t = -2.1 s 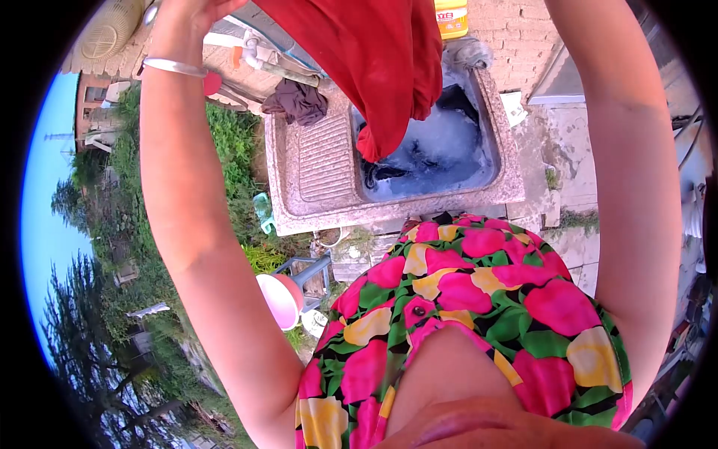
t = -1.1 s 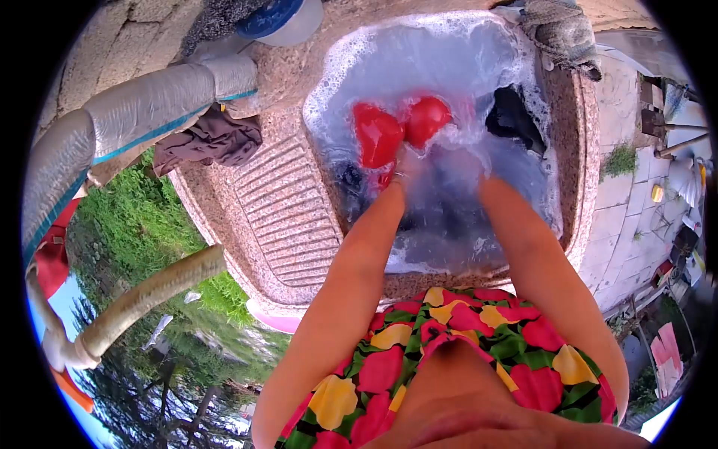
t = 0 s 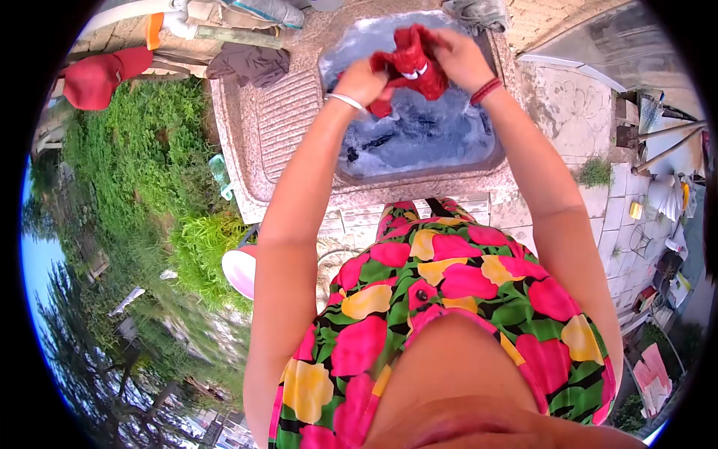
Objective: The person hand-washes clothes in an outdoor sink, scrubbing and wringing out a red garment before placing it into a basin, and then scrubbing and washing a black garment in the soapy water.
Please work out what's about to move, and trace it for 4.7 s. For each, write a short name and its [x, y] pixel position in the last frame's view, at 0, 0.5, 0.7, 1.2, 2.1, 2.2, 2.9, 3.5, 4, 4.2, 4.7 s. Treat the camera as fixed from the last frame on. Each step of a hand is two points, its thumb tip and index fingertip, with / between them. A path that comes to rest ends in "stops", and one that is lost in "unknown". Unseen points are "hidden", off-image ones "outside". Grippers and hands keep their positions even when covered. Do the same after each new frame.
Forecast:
red garment: [411, 67] [378, 93] [439, 30] outside [403, 123] [394, 113] [370, 119] [378, 117] [388, 103] [377, 95] [363, 84]
left hand: [390, 74]/[396, 75] [435, 102]/[426, 88] [428, 106]/[355, 23] [372, 30]/[373, 27] [430, 161]/[432, 141] [382, 135]/[377, 112] [319, 83]/[330, 78] [337, 100]/[341, 91] [352, 128]/[331, 95] [342, 138]/[322, 111] [309, 98]/[325, 89]
right hand: [438, 43]/[424, 33] [421, 111]/[415, 89] [428, 13]/outside unknown

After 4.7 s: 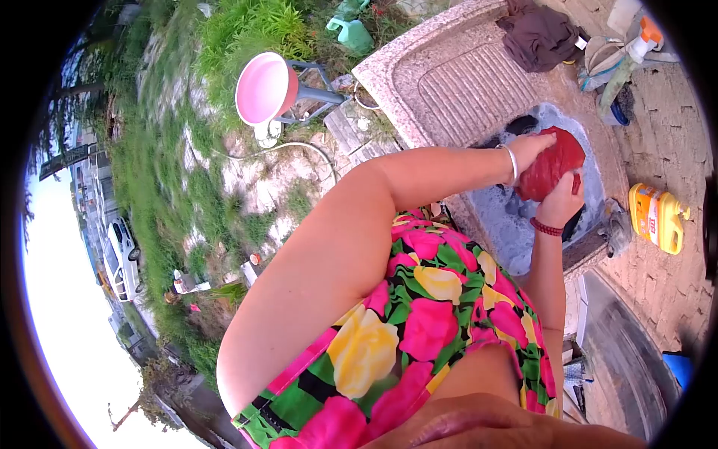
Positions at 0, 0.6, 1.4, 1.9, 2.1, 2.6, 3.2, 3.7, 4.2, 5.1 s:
red garment: [552, 164] [538, 179] [490, 125] [280, 94] [277, 103] [259, 103] [267, 87] stops
black garment: [527, 196] [527, 196] [527, 196] [527, 196] [527, 196] [527, 196] [527, 196] [527, 196] [550, 202] [523, 173]
left hand: [552, 137]/[559, 148] [561, 157]/[568, 176] [457, 96]/[469, 105] [248, 95]/[258, 96] [247, 98]/[257, 106] [237, 88]/[238, 99] [301, 64]/[297, 60] [428, 118]/[428, 104] stops
right hand: [568, 168]/[566, 160] [563, 177]/[566, 171] [525, 144]/[503, 136] [452, 123]/[464, 123] [429, 117]/[444, 115] [423, 116]/[438, 109] [444, 132]/[461, 129] [543, 209]/[547, 230] [539, 194]/[538, 197] [502, 201]/[505, 200]

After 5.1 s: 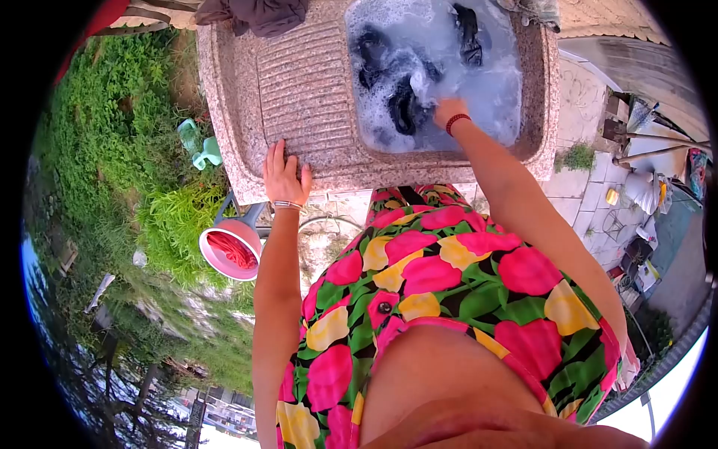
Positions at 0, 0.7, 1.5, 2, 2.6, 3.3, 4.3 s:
black garment: [409, 90] [455, 107] [457, 130] [487, 132] [571, 169] [443, 83] [458, 63]
left hand: [305, 166]/[295, 160] [425, 109]/[396, 62] [441, 130]/[441, 110] [440, 131]/[444, 106] unknown
right hand: [435, 110]/[435, 104] [481, 125]/[479, 134] [466, 150]/[464, 139] [541, 136]/[541, 118] unknown

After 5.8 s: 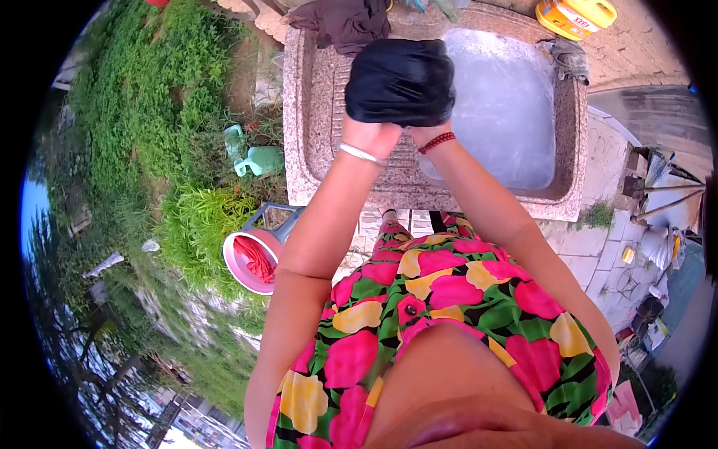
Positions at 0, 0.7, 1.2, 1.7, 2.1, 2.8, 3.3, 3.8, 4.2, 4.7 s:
black garment: [401, 82] [361, 117] [362, 105] [360, 89] [357, 118] [348, 114] [360, 121] [361, 107] [367, 87] [366, 92]
left hand: [376, 68]/[391, 57] [357, 109]/[350, 102] [356, 77]/[351, 74] [360, 65]/[356, 65] [362, 129]/[355, 118] [359, 112]/[356, 102] [363, 133]/[358, 123] [364, 98]/[356, 91] [362, 55]/[358, 56] [365, 70]/[359, 70]
right hand: [425, 79]/[417, 68] [359, 97]/[375, 90] [365, 68]/[372, 65] [368, 56]/[375, 57] [370, 119]/[375, 113] [363, 98]/[369, 93] [367, 120]/[372, 113] [369, 89]/[376, 86] [369, 46]/[379, 50] [369, 57]/[375, 60]

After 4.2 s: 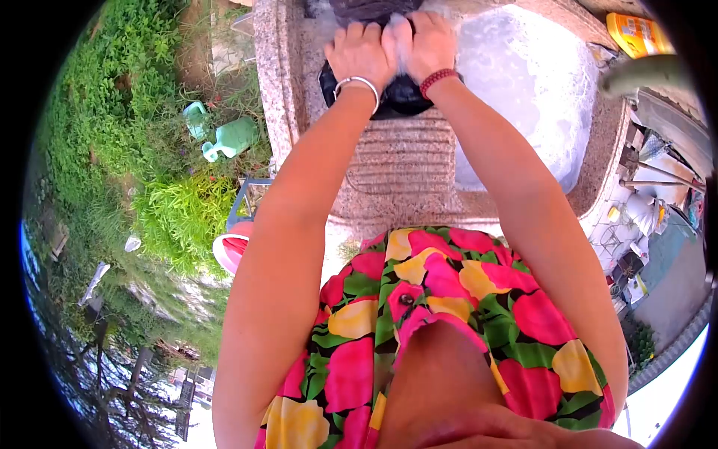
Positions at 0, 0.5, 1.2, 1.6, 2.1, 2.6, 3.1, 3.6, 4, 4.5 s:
black garment: [393, 84] [394, 95] [396, 85] [394, 125] [403, 152] [401, 112] [406, 133] [403, 127] [428, 152] [535, 144]
left hand: [386, 35]/[376, 31] [392, 60]/[380, 58] [398, 29]/[385, 25] [412, 147]/[404, 130] [419, 185]/[413, 159] [399, 76]/[377, 67] [406, 148]/[399, 137] [398, 108]/[390, 109] [411, 164]/[388, 114] [386, 119]/[402, 114]
right hand: [399, 22]/[410, 27] [400, 42]/[406, 44] [409, 18]/[416, 23] [418, 120]/[425, 117] [426, 157]/[435, 149] [416, 66]/[419, 60] [417, 146]/[422, 137] [403, 97]/[405, 98] [453, 170]/[457, 142] [606, 157]/[605, 153]

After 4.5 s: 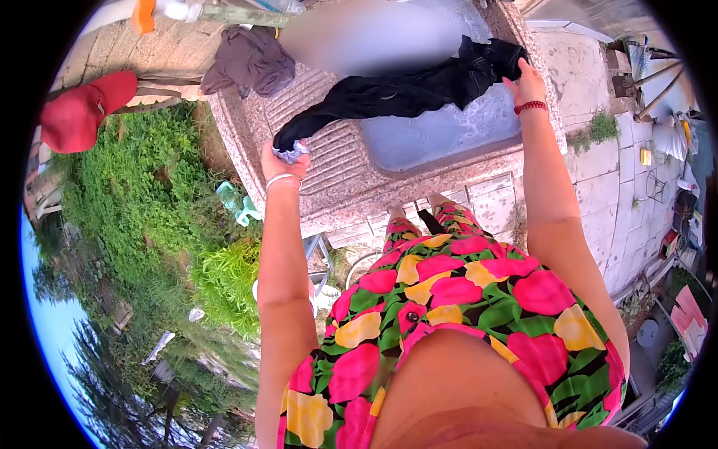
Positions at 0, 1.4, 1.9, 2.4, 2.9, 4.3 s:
black garment: [404, 92] [432, 81] [425, 94] hidden hidden [430, 113]
left hand: [277, 135]/[289, 128] [425, 56]/[417, 66] [410, 78]/[399, 51] unknown
right hand: [514, 60]/[517, 60] [456, 79]/[469, 76] [459, 94]/[449, 96] unknown

